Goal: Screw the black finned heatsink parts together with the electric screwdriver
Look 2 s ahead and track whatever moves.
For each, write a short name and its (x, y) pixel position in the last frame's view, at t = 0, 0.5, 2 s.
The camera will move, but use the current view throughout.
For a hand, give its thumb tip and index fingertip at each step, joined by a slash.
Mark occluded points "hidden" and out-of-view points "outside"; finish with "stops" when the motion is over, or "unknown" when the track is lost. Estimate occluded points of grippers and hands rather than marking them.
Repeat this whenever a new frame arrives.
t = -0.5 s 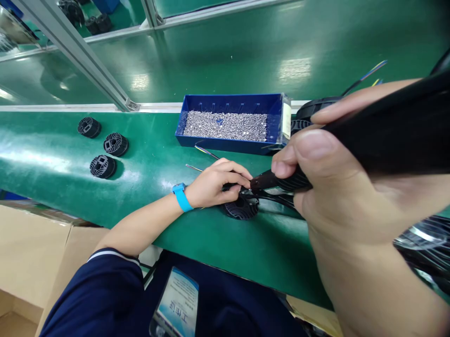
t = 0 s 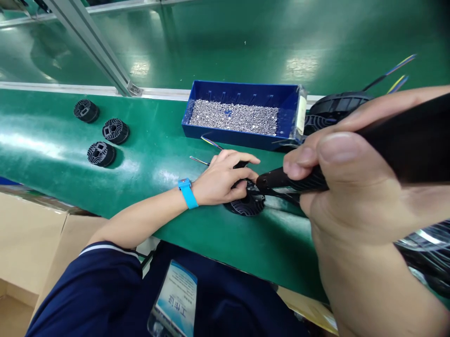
black electric screwdriver: (373, 152) (372, 170) (326, 134)
left hand: (243, 182)/(255, 182) (244, 184)/(255, 184) (226, 163)/(224, 163)
right hand: (321, 129)/(321, 138) (291, 150)/(306, 155) (279, 169)/(281, 134)

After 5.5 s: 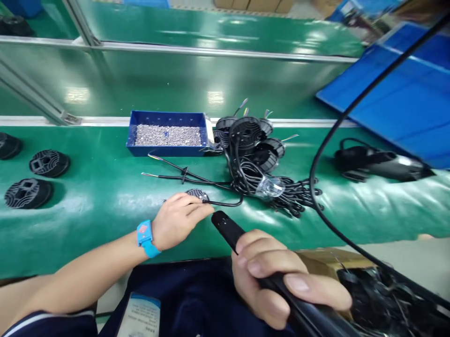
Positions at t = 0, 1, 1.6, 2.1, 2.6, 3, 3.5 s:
black electric screwdriver: (281, 281) hidden hidden (258, 174) (230, 177) (232, 177) (268, 178)
left hand: (202, 211)/(212, 210) (208, 216)/(213, 200) (209, 216)/(213, 199) (206, 207)/(211, 192) (205, 206)/(214, 188) (202, 203)/(211, 185) (204, 230)/(209, 192)

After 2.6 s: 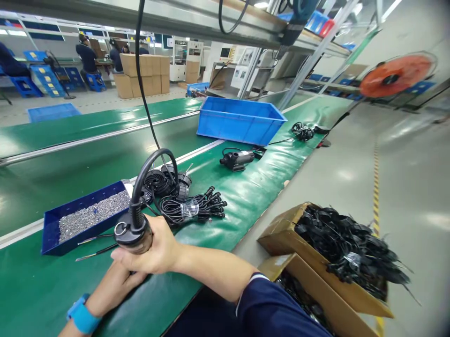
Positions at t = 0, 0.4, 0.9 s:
black electric screwdriver: (134, 234) (135, 233) (153, 222)
left hand: (150, 262)/(155, 238) (148, 261)/(152, 237) (159, 288)/(154, 244)
right hand: (102, 267)/(126, 241) (104, 267)/(128, 239) (122, 255)/(127, 232)

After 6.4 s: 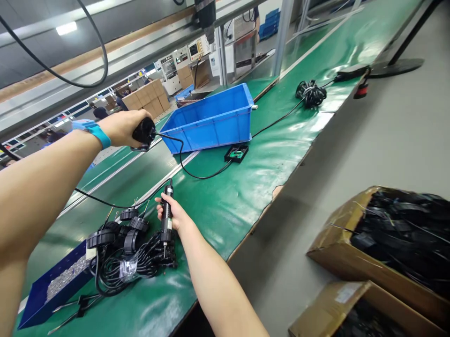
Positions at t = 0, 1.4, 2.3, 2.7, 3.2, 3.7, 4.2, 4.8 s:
black electric screwdriver: (167, 217) (171, 216) (163, 328) outside outside (90, 323) (91, 313) (86, 325)
black pump housing with cord: (144, 131) (202, 181) stops
black cable with stripped end: hidden hidden (96, 302) (90, 326) (87, 334) (87, 334) (87, 330) outside
black cable with stripped end: hidden hidden (105, 290) (104, 308) (91, 304) stops
left hand: (151, 147)/(151, 122) (140, 259)/(150, 237) (95, 312)/(95, 293) (88, 333)/(93, 315) (65, 327)/(71, 323) outside outside outside
right hand: (162, 193)/(155, 200) (163, 190)/(157, 197) outside/(156, 310) outside/(107, 313) outside/(79, 325) outside/(98, 320) outside/(101, 312) outside/(94, 322)

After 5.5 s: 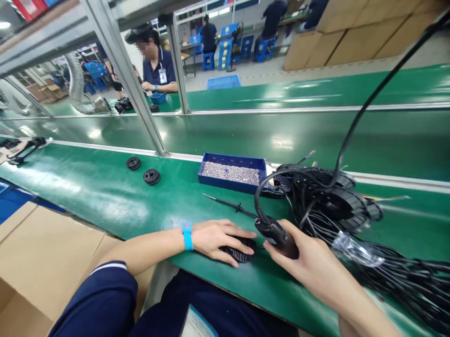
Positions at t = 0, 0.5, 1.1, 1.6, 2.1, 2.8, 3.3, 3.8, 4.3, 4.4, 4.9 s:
black electric screwdriver: (278, 238) (279, 232) (318, 188) (323, 185) (314, 196) (324, 199) (311, 201) (310, 204) (294, 200) (290, 200) (276, 200)
round black finned heatsink: (240, 249) (250, 238) (249, 240) (248, 234) (248, 234) (249, 238) stops
black cable with stripped end: (259, 242) (266, 241) (275, 239) stops
left hand: (239, 268)/(251, 252) (250, 260)/(257, 243) (247, 260)/(258, 247) (229, 177)/(227, 173) (226, 164)/(220, 165) (257, 235)/(258, 232) (257, 235)/(257, 232) (258, 238)/(259, 234) (252, 256)/(255, 236) (249, 256)/(256, 241) (251, 258)/(259, 246)
right hand: (265, 243)/(267, 235) (263, 237)/(270, 228) (287, 183)/(301, 180) (278, 188)/(290, 183) (277, 195)/(288, 187) (299, 191)/(316, 186) (297, 190)/(315, 192) (291, 198)/(305, 189) (268, 198)/(278, 183) (271, 198)/(280, 184) (260, 196)/(265, 188)

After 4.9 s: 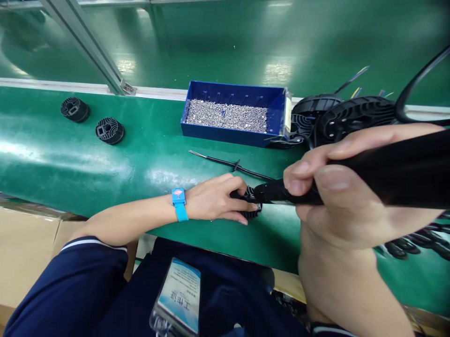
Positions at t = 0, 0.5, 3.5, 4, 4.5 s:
black electric screwdriver: (362, 178) (373, 190) hidden hidden (330, 231)
left hand: (247, 227)/(255, 209) (248, 228)/(253, 208) (253, 223)/(257, 212) (255, 227)/(258, 211) (247, 225)/(252, 200)
right hand: (309, 166)/(331, 148) (301, 175)/(330, 163) unknown

